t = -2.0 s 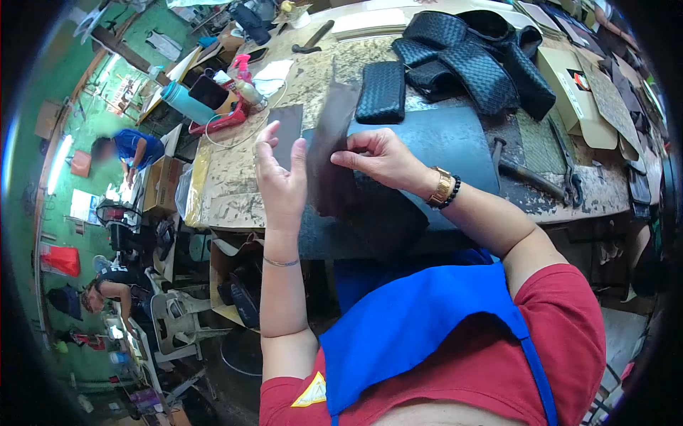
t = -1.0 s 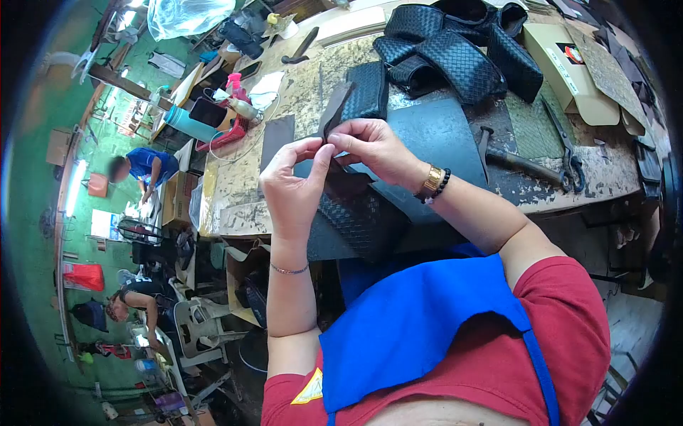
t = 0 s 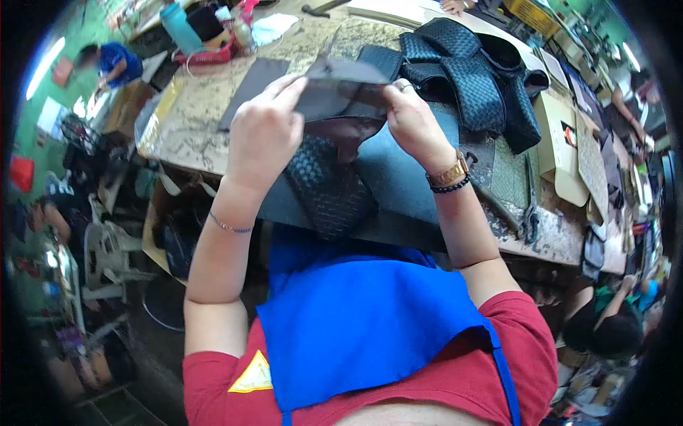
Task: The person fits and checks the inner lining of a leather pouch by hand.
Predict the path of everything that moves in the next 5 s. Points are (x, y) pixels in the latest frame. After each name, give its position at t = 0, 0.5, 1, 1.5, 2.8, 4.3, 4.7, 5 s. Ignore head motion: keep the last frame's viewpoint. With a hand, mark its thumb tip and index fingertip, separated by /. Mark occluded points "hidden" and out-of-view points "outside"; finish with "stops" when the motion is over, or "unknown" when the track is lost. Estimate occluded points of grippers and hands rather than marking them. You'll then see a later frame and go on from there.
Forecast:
brown fabric lining: (341, 104) (412, 110) (372, 139) (311, 79) (306, 166) (321, 182) stops
black woven leather zip pouch: (329, 190) (333, 193) (321, 176) (323, 195) (314, 202) stops
left hand: (292, 106)/(305, 79) (335, 136)/(325, 109) (287, 156)/(285, 131) (294, 150)/(296, 124) (302, 168)/(296, 158) (284, 167)/(283, 166) (287, 163)/(283, 165) (287, 162)/(280, 167)
right hand: (389, 103)/(377, 86) (427, 83)/(420, 73) (375, 93)/(367, 109) (324, 84)/(329, 86) (323, 186)/(326, 185) (312, 151)/(317, 148) stops

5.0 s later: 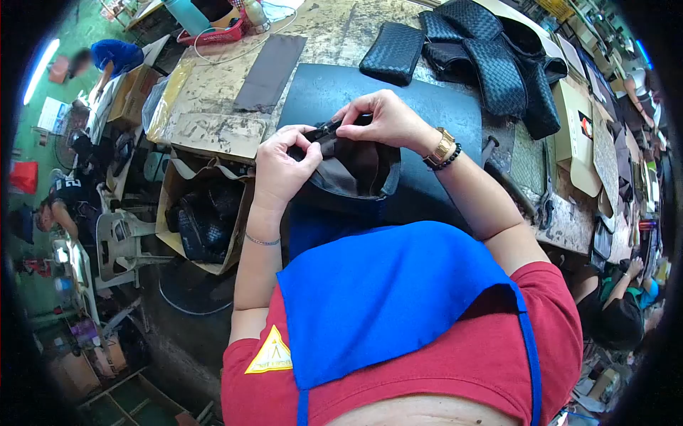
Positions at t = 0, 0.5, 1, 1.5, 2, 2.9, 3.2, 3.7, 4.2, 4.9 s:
brown fabric lining: (351, 167) (352, 167) (350, 166) (364, 172) (351, 129) (327, 155) (331, 146) (344, 154) (343, 154) (338, 156)
black woven leather zip pouch: (346, 187) (346, 190) (346, 190) (355, 186) (346, 148) (336, 179) (336, 177) (340, 176) (338, 174) (334, 177)
left hand: (316, 145)/(308, 150) (312, 143)/(305, 150) (312, 137)/(304, 145) (329, 128)/(315, 120) (312, 150)/(296, 121) (320, 158)/(308, 134) (322, 149)/(309, 131) (325, 143)/(317, 138) (317, 135)/(312, 138) (310, 123)/(302, 130)
right hand: (343, 132)/(346, 130) (337, 132)/(347, 129) (339, 132)/(348, 128) (349, 134)/(346, 124) (380, 136)/(381, 140) (336, 137)/(330, 128) (346, 146)/(330, 125) (343, 126)/(343, 121) (337, 121)/(340, 118) (336, 117)/(342, 116)

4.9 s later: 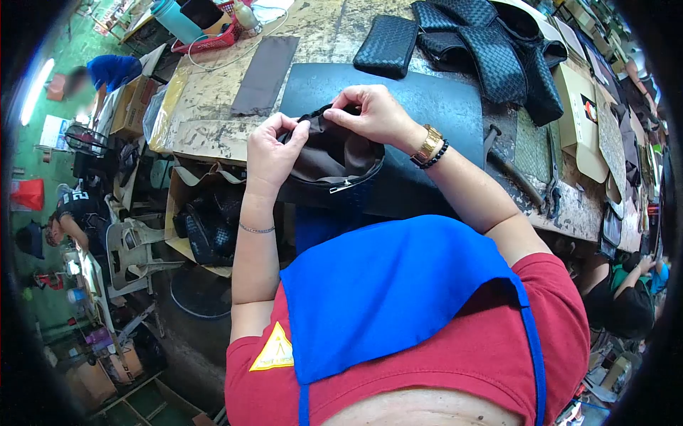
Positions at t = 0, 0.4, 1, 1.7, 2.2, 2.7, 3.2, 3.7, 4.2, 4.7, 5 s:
black woven leather zip pouch: (332, 177) (329, 176) (327, 181) (327, 182) (328, 181) (330, 162) (333, 170) (329, 168) (335, 171) (340, 175) (342, 177)
left hand: (304, 124)/(297, 131) (305, 120)/(298, 128) (313, 123)/(310, 112) (309, 120)/(309, 113) (313, 120)/(313, 118) (322, 110)/(321, 90) (323, 117)/(322, 112) (325, 109)/(328, 101) (333, 107)/(327, 99) (342, 111)/(332, 111) (338, 106)/(332, 107)
right hand: (329, 116)/(337, 114) (328, 116)/(337, 113) (324, 114)/(333, 113) (325, 120)/(331, 117) (334, 117)/(341, 113) (354, 109)/(353, 103) (344, 104)/(338, 93) (348, 105)/(341, 95) (351, 105)/(344, 98) stops

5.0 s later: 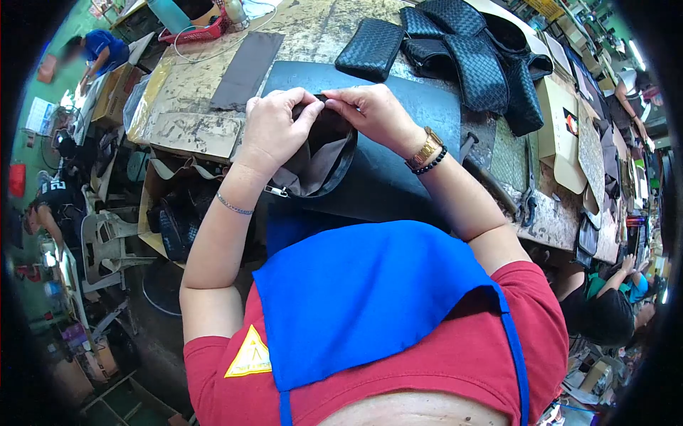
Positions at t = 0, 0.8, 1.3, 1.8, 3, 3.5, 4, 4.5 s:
brown fabric lining: (319, 155) (319, 152) (321, 155) (298, 128) (300, 143) stops
black woven leather zip pouch: (315, 177) (314, 172) (314, 173) (294, 147) (300, 165) stops
left hand: (315, 105)/(309, 105) (314, 109)/(307, 111) (319, 120)/(312, 112) (286, 112)/(282, 104) (288, 120)/(281, 121) (289, 118)/(282, 120) (290, 121)/(283, 121) (290, 109)/(280, 106)
right hand: (331, 105)/(325, 97) (331, 108)/(328, 102) (332, 108)/(333, 105) (340, 109)/(342, 108) (339, 115)/(340, 117) (330, 116)/(331, 116) (322, 114)/(327, 116) (338, 116)/(339, 111)

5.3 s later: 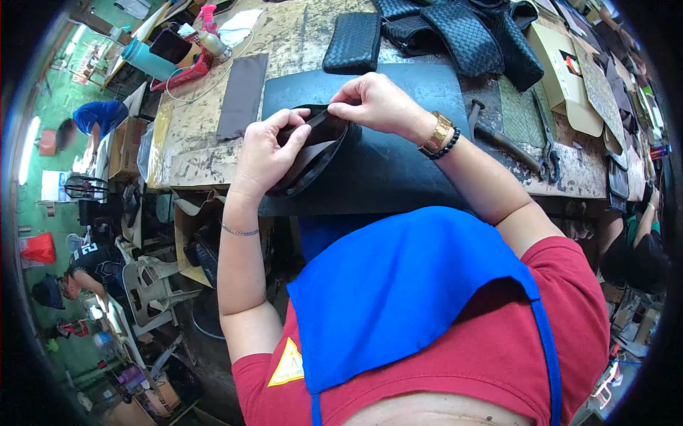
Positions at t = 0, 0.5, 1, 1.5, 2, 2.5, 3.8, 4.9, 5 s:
brown fabric lining: (315, 147) (310, 144) (312, 147) (310, 150) (310, 143) (311, 147) (320, 178) (321, 181) (322, 183)
black woven leather zip pouch: (315, 165) (312, 164) (313, 166) (313, 167) (313, 162) (313, 166) (325, 195) (327, 199) (327, 201)
left hand: (309, 128)/(304, 128) (303, 121)/(297, 124) (304, 120)/(299, 122) (303, 120)/(297, 122) (278, 127)/(277, 129) (283, 129)/(281, 131) (290, 152)/(288, 155) (288, 156)/(281, 154) (288, 156)/(282, 155)
right hand: (333, 110)/(335, 108) (337, 109)/(336, 108) (330, 110)/(335, 108) (317, 113)/(320, 110) (316, 112)/(317, 110) (309, 120)/(315, 115) (320, 145)/(323, 142) (314, 146)/(318, 143) (313, 147)/(317, 144)

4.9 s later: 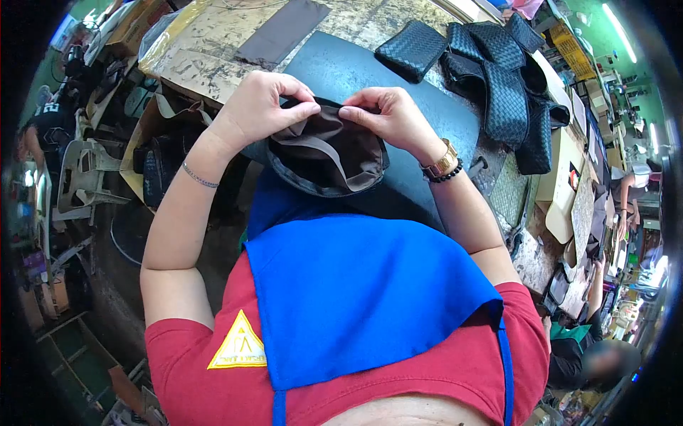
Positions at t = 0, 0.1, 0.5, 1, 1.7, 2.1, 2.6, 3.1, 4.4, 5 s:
brown fabric lining: (329, 149) (328, 151) (330, 155) (331, 152) (333, 152) (334, 151) (334, 154) (337, 152) (353, 145) (335, 132)
black woven leather zip pouch: (324, 169) (324, 171) (326, 175) (326, 173) (327, 171) (327, 171) (326, 174) (327, 172) (340, 165) (325, 153)
left hand: (315, 108)/(307, 102) (314, 107)/(306, 103) (317, 111)/(309, 106) (308, 107)/(299, 104) (312, 106)/(305, 102) (314, 104)/(306, 102) (314, 109)/(309, 102) (308, 116)/(301, 100) (324, 117)/(321, 114) (287, 112)/(275, 78)
right hand: (343, 114)/(344, 113) (342, 114)/(344, 114) (335, 114)/(337, 112) (330, 112)/(335, 106) (324, 109)/(328, 105) (334, 110)/(337, 106) (322, 113)/(324, 106) (325, 111)/(326, 102) (365, 99)/(368, 105) (332, 89)/(329, 77)

